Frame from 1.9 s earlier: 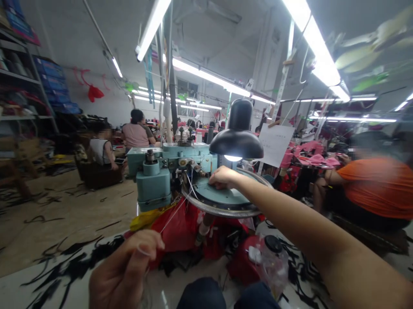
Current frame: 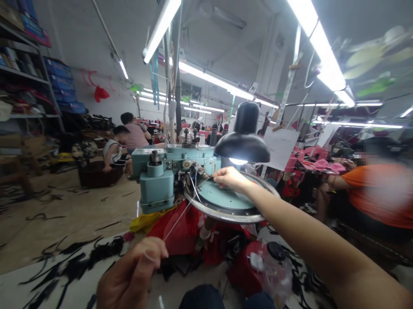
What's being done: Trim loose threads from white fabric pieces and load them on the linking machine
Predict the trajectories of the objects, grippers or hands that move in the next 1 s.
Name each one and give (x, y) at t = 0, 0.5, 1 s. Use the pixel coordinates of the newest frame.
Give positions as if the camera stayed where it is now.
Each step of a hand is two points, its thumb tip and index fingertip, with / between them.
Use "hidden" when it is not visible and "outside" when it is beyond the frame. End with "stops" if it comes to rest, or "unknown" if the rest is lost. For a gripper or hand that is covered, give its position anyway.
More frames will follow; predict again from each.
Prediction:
white thread: (165, 239) (166, 238) (177, 226)
left hand: (156, 248)/(155, 272) (154, 246)/(154, 268) (171, 230)/(173, 233)
right hand: (214, 180)/(212, 179) (214, 176)/(215, 179) (212, 183)/(215, 188)

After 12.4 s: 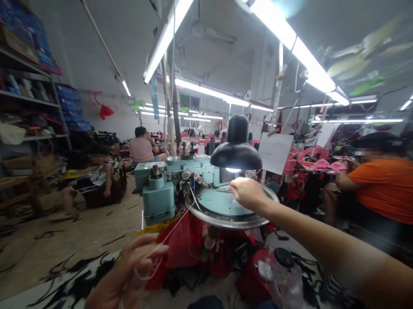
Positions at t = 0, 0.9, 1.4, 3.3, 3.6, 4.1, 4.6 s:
white thread: (161, 245) (184, 219) (186, 222) (176, 223) (187, 222) stops
red-handled scissors: (227, 186) hidden hidden (246, 190) (246, 190) (238, 186) (232, 183)
left hand: (152, 256)/(159, 248) (186, 209)/(187, 209) (188, 217)/(190, 216) (178, 218)/(178, 218) (190, 218)/(190, 217) stops
right hand: (232, 186)/(233, 192) (209, 187)/(211, 187) (207, 187)/(209, 188) (275, 221)/(267, 209) (222, 188)/(219, 186) (217, 165)/(217, 166) (227, 170)/(226, 172)

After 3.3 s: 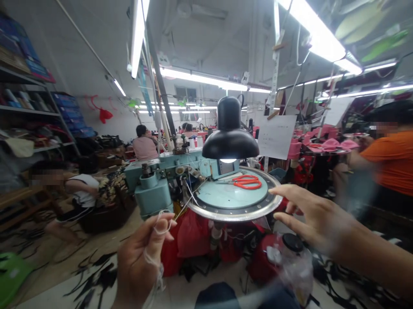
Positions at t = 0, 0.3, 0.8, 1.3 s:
white thread: (166, 224) (179, 222) stops
red-handled scissors: (243, 182) (243, 182) (235, 178) (229, 175)
left hand: (166, 220)/(170, 218) (181, 218)/(184, 216) stops
right hand: (275, 213)/(267, 201) (218, 181)/(215, 180) (213, 157)/(213, 158) (223, 162)/(223, 164)

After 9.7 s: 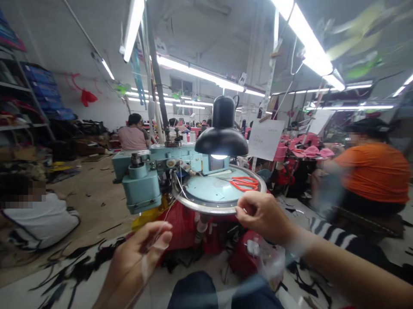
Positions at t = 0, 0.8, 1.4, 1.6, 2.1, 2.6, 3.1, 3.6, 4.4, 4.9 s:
white thread: (165, 221) (206, 225) (206, 235) (209, 238) (194, 227) (189, 241) (187, 252) (197, 259) (202, 239) (198, 234)
left hand: (170, 230)/(168, 228) (211, 221)/(214, 219) (207, 239)/(210, 238) (205, 241)/(208, 241) (197, 234)/(198, 237) (192, 255)/(199, 253) (181, 273)/(188, 273) (196, 270)/(200, 274) (207, 234)/(211, 234) (211, 218)/(210, 224)
right hand: (240, 209)/(245, 217) (217, 214)/(212, 209) (254, 225)/(251, 229) (269, 226)/(268, 233) (288, 213)/(288, 214) (238, 239)/(231, 232) (191, 230)/(190, 236) (214, 245)/(210, 249) (216, 233)/(214, 238) (232, 221)/(229, 227)

